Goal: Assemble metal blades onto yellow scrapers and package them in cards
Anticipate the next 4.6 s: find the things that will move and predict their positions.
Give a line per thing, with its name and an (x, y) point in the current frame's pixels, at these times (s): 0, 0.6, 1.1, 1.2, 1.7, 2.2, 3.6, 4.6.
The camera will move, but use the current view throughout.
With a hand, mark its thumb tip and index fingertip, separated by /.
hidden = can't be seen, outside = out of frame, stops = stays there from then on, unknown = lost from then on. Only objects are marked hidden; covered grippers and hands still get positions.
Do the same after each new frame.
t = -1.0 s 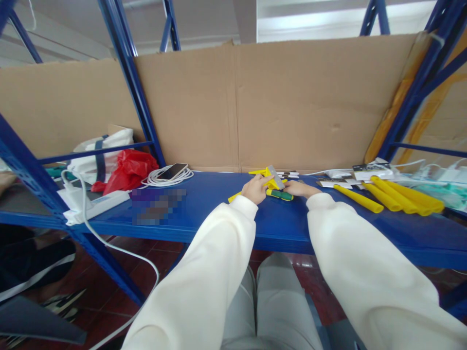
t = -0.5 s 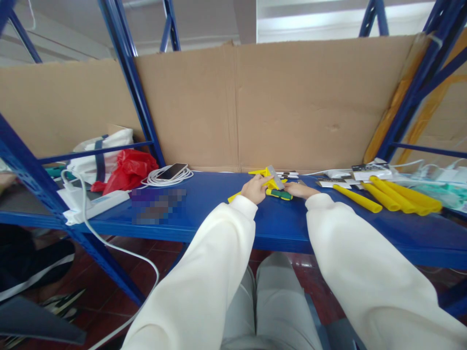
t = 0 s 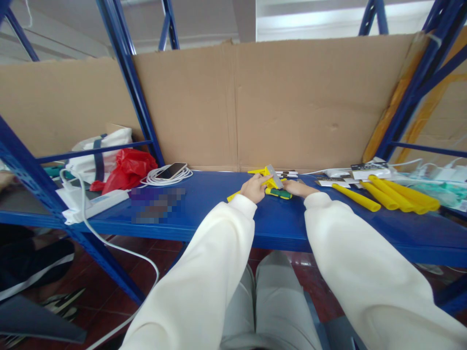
yellow scraper body: (269, 181) (269, 181) (269, 181) (269, 181) (269, 182) (270, 181) (267, 191) (267, 189)
metal scraper blade: (275, 176) (275, 176) (274, 176) (275, 176) (275, 176) (276, 176) (276, 188) (276, 186)
yellow blade clamp plate: hidden hidden (286, 187) (286, 187) (287, 189) (286, 188) (289, 163) (279, 173)
left hand: (263, 185)/(272, 175) (264, 185)/(272, 175) (264, 186)/(272, 175) (264, 186)/(272, 175) (264, 186)/(272, 176) (264, 185)/(272, 176) (264, 193)/(273, 185) (264, 192)/(271, 182)
right hand: (277, 188)/(270, 189) (280, 183)/(270, 180) (285, 189)/(276, 187) (285, 190)/(276, 190) (285, 192)/(279, 189) (282, 190)/(279, 190) (284, 164)/(288, 172) (276, 171)/(277, 174)

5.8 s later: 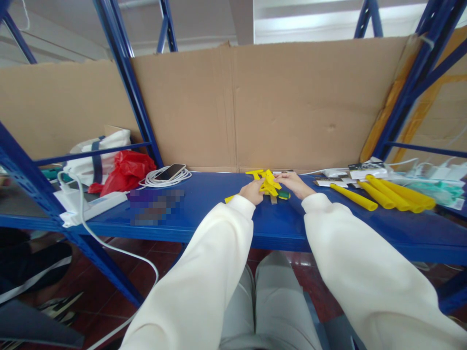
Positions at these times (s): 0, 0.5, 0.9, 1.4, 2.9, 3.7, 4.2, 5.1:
metal scraper blade: (274, 198) (274, 198) (273, 192) (276, 179) (275, 183) (273, 183) (275, 180) (269, 177)
yellow blade clamp plate: (272, 180) (287, 190) stops
right hand: (273, 180)/(273, 182) (287, 183)/(286, 186) (269, 187)/(275, 191) (271, 173)/(278, 175) (272, 183)/(274, 177) (270, 184)/(273, 177) (272, 181)/(274, 171) (272, 177)/(281, 176)

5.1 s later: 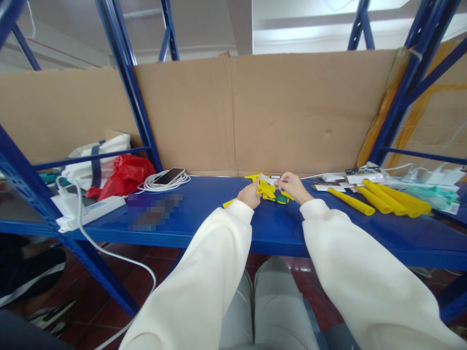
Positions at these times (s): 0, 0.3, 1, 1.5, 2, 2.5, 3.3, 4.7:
left hand: (259, 196)/(260, 176) (259, 196)/(261, 177) (260, 196)/(264, 180) (261, 195)/(264, 177) (261, 194)/(269, 180) (261, 196)/(275, 188) (260, 197)/(273, 190) (262, 195)/(270, 188)
right hand: (271, 182)/(280, 181) (268, 189)/(272, 187) (267, 183)/(274, 187) (266, 181)/(275, 186) (267, 181)/(276, 186) (267, 183)/(277, 187) (283, 196)/(289, 198) (282, 195)/(287, 198)

